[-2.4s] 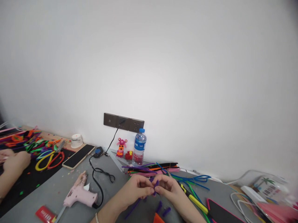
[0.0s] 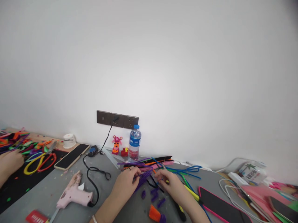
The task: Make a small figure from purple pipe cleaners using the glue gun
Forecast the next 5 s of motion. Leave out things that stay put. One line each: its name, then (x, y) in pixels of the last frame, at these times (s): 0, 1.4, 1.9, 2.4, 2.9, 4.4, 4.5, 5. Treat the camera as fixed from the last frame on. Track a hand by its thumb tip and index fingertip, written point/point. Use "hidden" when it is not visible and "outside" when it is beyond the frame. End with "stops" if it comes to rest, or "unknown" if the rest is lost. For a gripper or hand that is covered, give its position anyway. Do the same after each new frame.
folded purple pipe cleaner: (154, 191) (147, 175) (147, 175) (148, 175) (146, 174) (153, 187) (154, 190) (151, 178)
purple pipe cleaner: (142, 178) (173, 163) (171, 164) (163, 173) (164, 173) (164, 179) (164, 180) (159, 175)
left hand: (136, 178)/(141, 176) (157, 197)/(158, 196) (156, 194)/(155, 198) (148, 178)/(146, 175) (147, 176)/(146, 174) (153, 183)/(150, 184) (153, 185)/(150, 185) (150, 177)/(148, 177)
right hand: (161, 181)/(155, 180) (177, 158)/(173, 160) (174, 158)/(170, 161) (155, 169)/(158, 175) (153, 171)/(157, 177) (155, 187)/(155, 189) (156, 189)/(155, 191) (156, 177)/(155, 180)

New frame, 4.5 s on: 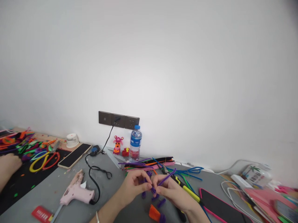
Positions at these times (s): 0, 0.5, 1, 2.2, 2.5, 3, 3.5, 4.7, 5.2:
folded purple pipe cleaner: (153, 190) (151, 178) hidden (148, 198) stops
purple pipe cleaner: (163, 180) (159, 175) (160, 174) (158, 176) (156, 174) (156, 175) (151, 171) (149, 172) (150, 176)
left hand: (152, 185)/(150, 185) (149, 177)/(148, 177) (150, 178)/(150, 178) (152, 190)/(150, 187) (148, 177)/(147, 174) (148, 176)/(149, 175) (144, 168)/(144, 167) (151, 178)/(146, 174) (153, 188)/(150, 188)
right hand: (155, 188)/(155, 190) (156, 177)/(155, 180) (153, 176)/(156, 177) (153, 179)/(155, 179) (153, 174)/(156, 176) (153, 174)/(155, 176) (152, 170)/(153, 172) (152, 172)/(152, 174) (150, 178)/(152, 178)

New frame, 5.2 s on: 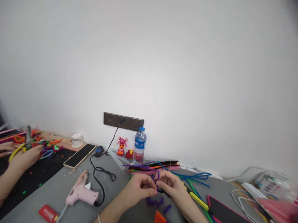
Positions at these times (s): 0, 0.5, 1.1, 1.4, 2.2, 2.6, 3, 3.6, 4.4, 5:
purple pipe cleaner: (156, 180) (156, 177) (155, 175) (154, 177) (154, 176) (152, 174) (150, 172) (151, 175) (155, 181) (156, 181)
left hand: (159, 192)/(156, 191) (153, 181)/(153, 179) (151, 178)/(152, 180) (153, 180)/(154, 177) (154, 179)/(151, 176) (151, 173)/(149, 171) (150, 174)/(148, 173) (153, 177)/(151, 177) (157, 191)/(154, 190) (156, 186)/(155, 186)
right hand: (157, 181)/(158, 181) (158, 175)/(160, 175) (158, 173)/(160, 173) (156, 175)/(159, 175) (158, 175)/(158, 175) (154, 177)/(157, 180) (153, 180)/(150, 184) (154, 179)/(155, 182) (153, 188)/(158, 183) (156, 182)/(157, 183)

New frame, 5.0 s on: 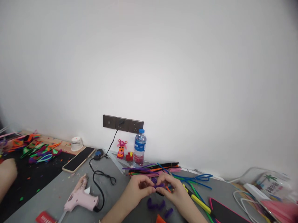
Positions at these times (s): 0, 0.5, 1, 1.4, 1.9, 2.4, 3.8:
purple pipe cleaner: (156, 185) (154, 184) (151, 185) (150, 185) hidden hidden (149, 193)
purple pipe cleaner: hidden hidden hidden hidden (155, 181) (157, 177) (179, 171)
left hand: (157, 190)/(156, 190) (152, 188)/(155, 191) (146, 194)/(148, 189) (142, 193)/(146, 190) (147, 184)/(148, 186) (149, 184)/(149, 187) (154, 192)/(154, 193)
right hand: (156, 185)/(158, 187) (159, 189)/(159, 192) (166, 200)/(162, 200) (163, 190)/(162, 196) (159, 184)/(156, 174) (170, 169)/(167, 173) (171, 169)/(171, 176)

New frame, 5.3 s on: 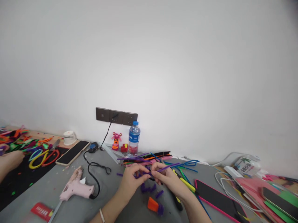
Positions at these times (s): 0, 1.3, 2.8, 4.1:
purple pipe cleaner: (148, 176) (150, 176) (157, 191) (157, 191)
purple pipe cleaner: (164, 168) (163, 172) (161, 167) (153, 176)
left hand: (149, 175)/(148, 173) (150, 176)/(147, 174) (153, 182)/(155, 178) (156, 192)/(152, 197)
right hand: (151, 171)/(153, 174) (152, 177)/(153, 179) (155, 170)/(156, 170) (151, 181)/(151, 179)

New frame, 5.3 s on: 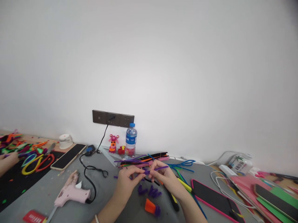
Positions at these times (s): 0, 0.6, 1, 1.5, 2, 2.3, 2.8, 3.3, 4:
purple pipe cleaner: (153, 170) (151, 171) (145, 171) (138, 167) (139, 167) (141, 169) (146, 171) (143, 173) (144, 175)
left hand: (144, 173)/(144, 173) (144, 171)/(144, 176) (142, 168)/(141, 167) (138, 165)/(136, 166) (138, 166)/(136, 165) (142, 168)/(141, 167) (148, 176)/(143, 177) (147, 183)/(144, 182) (147, 180)/(147, 186)
right hand: (150, 170)/(152, 173) (149, 171)/(152, 171) (143, 171)/(144, 176) (141, 172)/(136, 168) (141, 170)/(136, 165) (146, 166)/(144, 167) (147, 170)/(148, 170) (143, 174)/(145, 175) (144, 174)/(144, 174)

